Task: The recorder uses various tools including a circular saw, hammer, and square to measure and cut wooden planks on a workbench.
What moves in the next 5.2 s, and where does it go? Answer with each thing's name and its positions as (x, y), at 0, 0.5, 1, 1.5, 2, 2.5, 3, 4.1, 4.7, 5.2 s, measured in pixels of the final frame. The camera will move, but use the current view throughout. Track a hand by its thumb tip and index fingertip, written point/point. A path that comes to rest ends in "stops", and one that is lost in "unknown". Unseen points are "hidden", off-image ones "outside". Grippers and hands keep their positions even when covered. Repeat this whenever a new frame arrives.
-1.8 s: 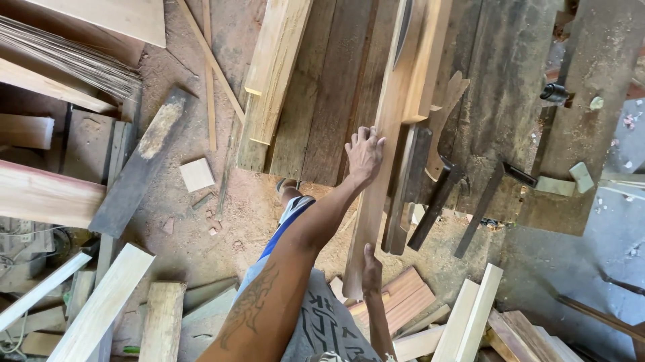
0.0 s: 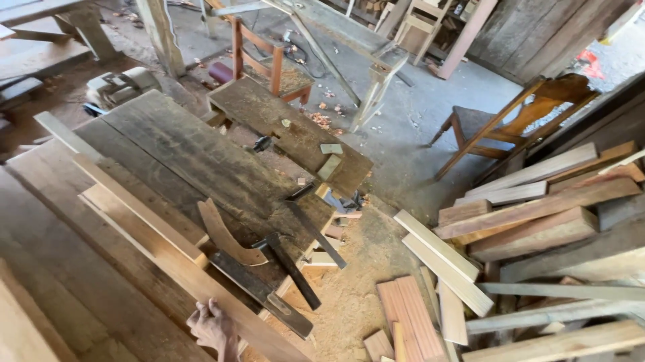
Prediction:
long wooden plank: (197, 280) (193, 284) (191, 288) (173, 285) (162, 274) (153, 269) (149, 265) (130, 253) (124, 249) (129, 252)
left hand: (214, 299)/(208, 302) (199, 292)/(188, 293) (190, 294)/(180, 295) (199, 306)/(197, 311) (191, 297)/(181, 301) (183, 292)/(172, 297) (177, 289)/(167, 293) (176, 293)/(169, 298) (178, 294)/(170, 298) (223, 336)/(200, 312)

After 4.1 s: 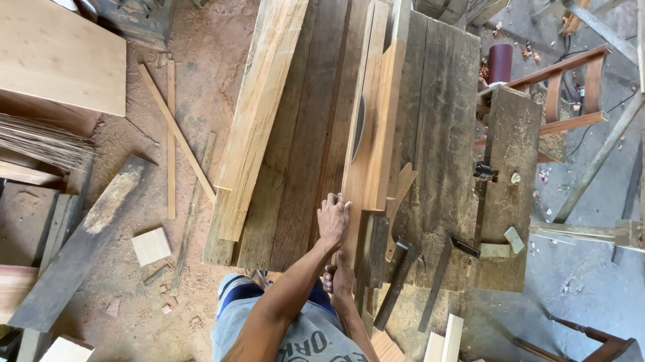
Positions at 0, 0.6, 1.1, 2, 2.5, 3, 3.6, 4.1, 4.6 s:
long wooden plank: (363, 141) (363, 132) (361, 136) (370, 135) (368, 142) (373, 143) (377, 132) (378, 127) (378, 120)
curved wooden push stick: (397, 204) (397, 204) (397, 204) (397, 204) (375, 279) (359, 272) (363, 256) (364, 244) (364, 236)
left hand: (349, 202)/(339, 194) (346, 202)/(338, 193) (333, 264)/(342, 232) (340, 249)/(348, 225) (341, 241)/(348, 218) (345, 233)/(348, 212) (350, 221)/(353, 202) (350, 206)/(354, 203) (297, 169)/(298, 149)
right hand: (341, 251)/(328, 270) (343, 241)/(327, 260) (346, 238)/(333, 245) (402, 248)/(418, 218) (380, 328)/(395, 314) (359, 316)/(371, 291) (362, 291)/(377, 266) (362, 276)/(379, 253) (363, 266)/(379, 245)

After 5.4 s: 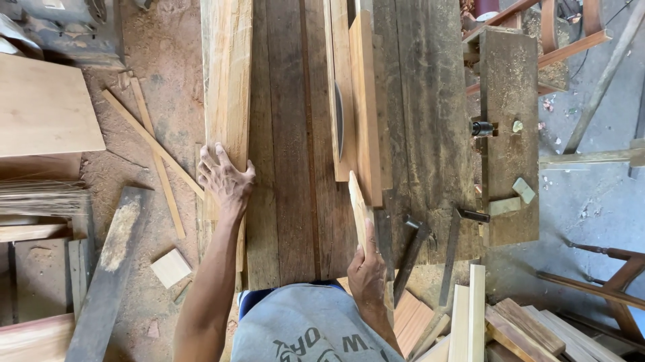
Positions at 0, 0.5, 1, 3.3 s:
long wooden plank: (345, 85) (346, 73) (348, 54) (26, 117)
curved wooden push stick: (360, 213) (360, 194) (363, 165) (534, 267)
left hand: (249, 163)/(216, 145) (249, 162)/(218, 142) (271, 126)/(242, 102) (58, 204)/(60, 207)
right hand: (361, 247)/(373, 221) (361, 232)/(373, 205) (366, 198)/(378, 171) (534, 296)/(537, 287)

